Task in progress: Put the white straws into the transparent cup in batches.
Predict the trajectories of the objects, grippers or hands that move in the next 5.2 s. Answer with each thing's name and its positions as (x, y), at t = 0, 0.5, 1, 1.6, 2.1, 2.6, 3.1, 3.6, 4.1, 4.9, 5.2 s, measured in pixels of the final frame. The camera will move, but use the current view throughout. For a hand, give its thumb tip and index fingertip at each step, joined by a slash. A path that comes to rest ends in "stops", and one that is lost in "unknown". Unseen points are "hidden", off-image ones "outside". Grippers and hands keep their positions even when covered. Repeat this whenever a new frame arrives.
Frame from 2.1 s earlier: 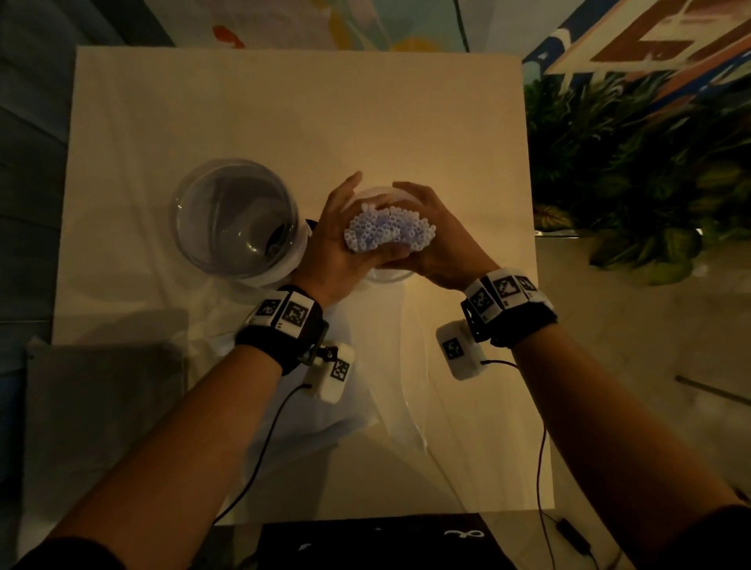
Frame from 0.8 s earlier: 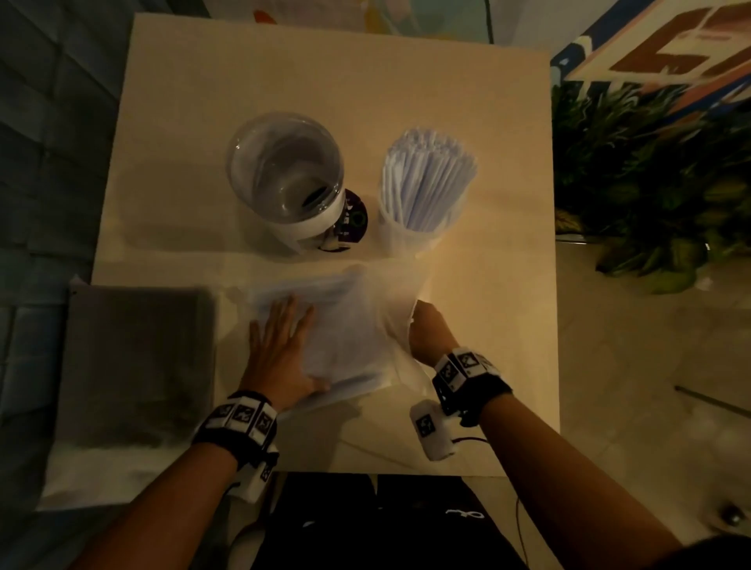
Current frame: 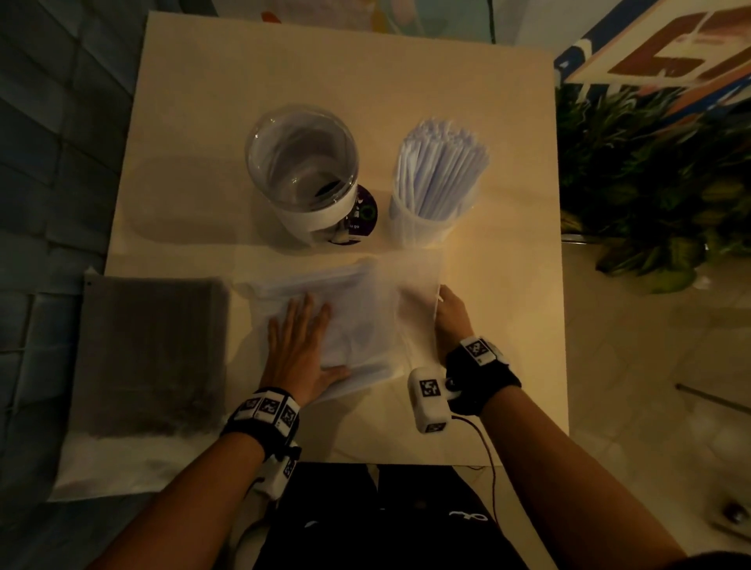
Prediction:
clear plastic straw bag: (346, 326) (343, 325) (347, 329) (347, 330) (355, 334) (308, 333) stops
handful of white straws: hidden hidden (433, 295) (435, 291) (554, 269) (420, 281) (388, 315) (249, 271) (397, 295) (420, 300) (529, 190)
left hand: (353, 370)/(326, 303) (354, 371)/(331, 305) (354, 374)/(331, 307) (352, 377)/(331, 309) (368, 373)/(330, 299) (411, 324)/(409, 311) (402, 320)/(375, 353) (332, 263)/(324, 301) (398, 348)/(395, 337) (393, 330)/(382, 356) (370, 311)/(364, 335)
right hand: (412, 292)/(415, 291) (382, 287)/(380, 291) (406, 307)/(408, 315) (421, 282)/(412, 300) (550, 224)/(535, 245) (374, 274)/(382, 290) (382, 260)/(364, 229) (392, 275)/(338, 306) (355, 316)/(344, 300) (370, 278)/(395, 324) (496, 126)/(491, 190)

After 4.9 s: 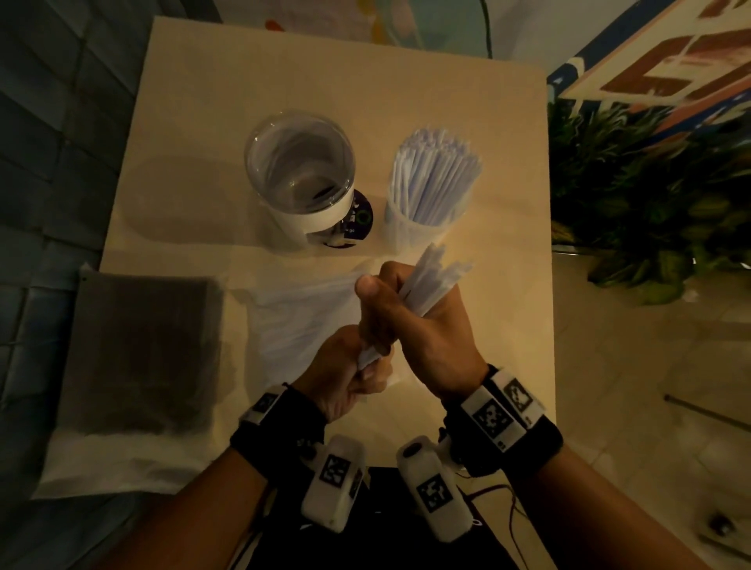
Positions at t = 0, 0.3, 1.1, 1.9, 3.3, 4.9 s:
clear plastic straw bag: (311, 323) (311, 323) (347, 330) (362, 347) (357, 350) (317, 333)
handful of white straws: (411, 301) (514, 196) hidden hidden hidden hidden
left hand: (385, 331)/(373, 357) (363, 313)/(356, 337) (339, 374)/(319, 311) (343, 332)/(338, 312) (335, 328)/(327, 327) (331, 276)/(360, 288)
right hand: (362, 278)/(385, 323) (484, 136)/(478, 195) (559, 84)/(556, 107) (391, 309)/(395, 301) (406, 312)/(402, 312) unknown

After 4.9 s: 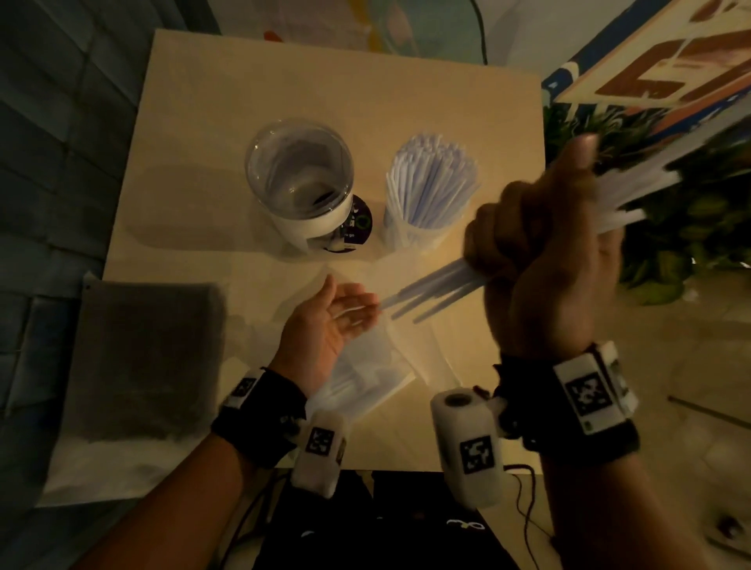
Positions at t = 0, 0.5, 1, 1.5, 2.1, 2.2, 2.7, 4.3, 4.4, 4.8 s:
handful of white straws: hidden (414, 294) (410, 292) (553, 163) hidden hidden hidden hidden hidden hidden
handful of white straws: hidden hidden hidden hidden hidden hidden hidden hidden (426, 303) (484, 285)
left hand: (332, 280)/(360, 292) (358, 298)/(400, 309) (377, 332)/(371, 347) (355, 321)/(330, 310) (355, 381)/(317, 299) (356, 375)/(316, 301) (326, 338)/(321, 332) (339, 326)/(335, 328) (336, 324)/(332, 322) (332, 326)/(320, 317)

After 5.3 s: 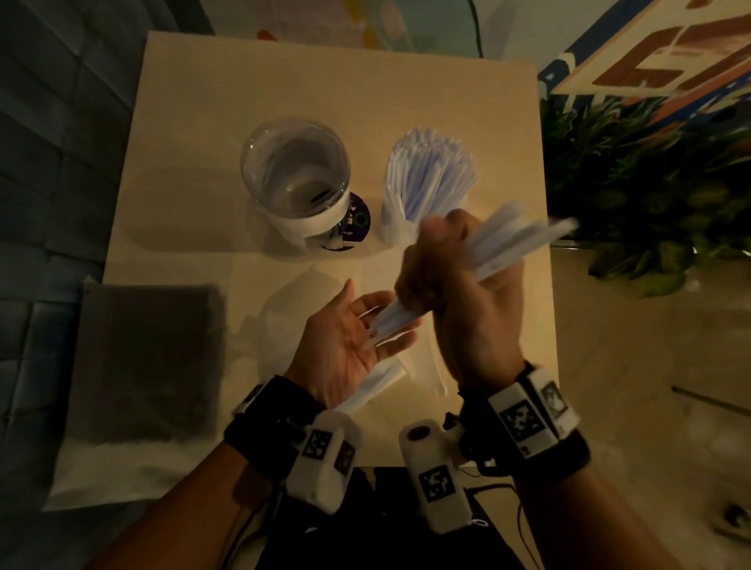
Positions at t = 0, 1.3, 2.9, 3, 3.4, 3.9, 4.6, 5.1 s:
clear plastic straw bag: (364, 358) (355, 328) (360, 327) (359, 328) (366, 324) (360, 324) (358, 322) (357, 318)
left hand: (351, 284)/(392, 295) (353, 413)/(328, 336) (354, 388)/(335, 337) (352, 390)/(334, 338) (350, 381)/(333, 336) stops
right hand: (431, 224)/(431, 272) (421, 114)/(431, 140) unknown

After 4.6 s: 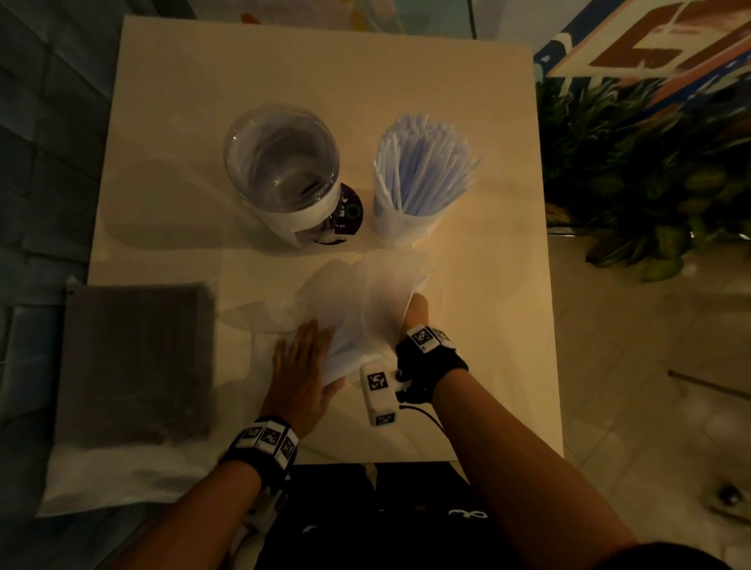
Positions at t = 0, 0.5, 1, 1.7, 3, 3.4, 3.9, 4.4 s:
clear plastic straw bag: (352, 317) (351, 314) (351, 321) (382, 314) stops
handful of white straws: hidden (436, 285) (549, 242) (415, 281) (473, 130) hidden hidden hidden
left hand: (342, 378)/(331, 328) (342, 377)/(327, 329) (344, 371)/(314, 318) (376, 308)/(380, 335) (391, 258)/(358, 238) (431, 217)/(375, 164) (450, 202)/(405, 148) (440, 187)/(396, 127)
right hand: (400, 291)/(394, 299) (432, 262)/(409, 280) (571, 171)/(559, 224) (401, 219)/(412, 263) (453, 60)/(449, 106) (476, 180)/(503, 136) (420, 201)/(443, 111) (418, 190)/(446, 128)

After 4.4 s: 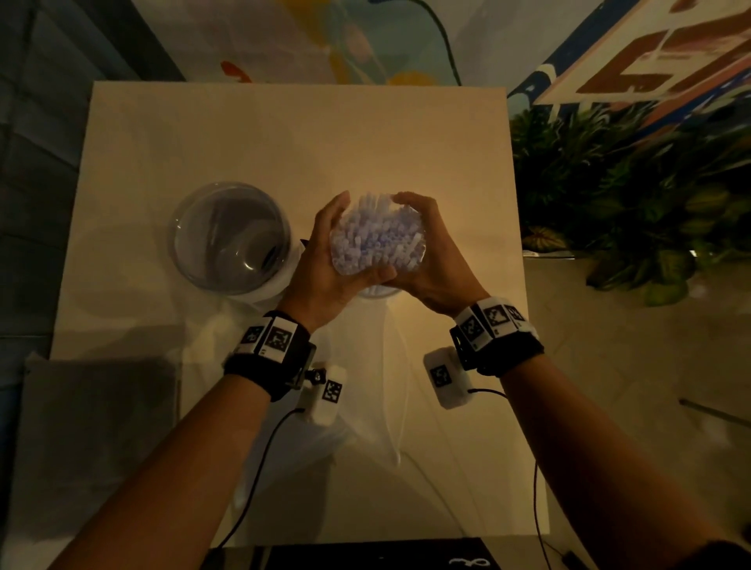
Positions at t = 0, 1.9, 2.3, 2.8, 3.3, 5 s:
large bunch of white straws: (377, 237) (362, 254) stops
clear plastic straw bag: (343, 394) (314, 386) (311, 391) (316, 385) (323, 381) (332, 384)
left hand: (391, 269)/(348, 202) (316, 459)/(284, 382) (283, 456)/(287, 402) (287, 453)/(291, 402) (295, 444)/(288, 396) unknown

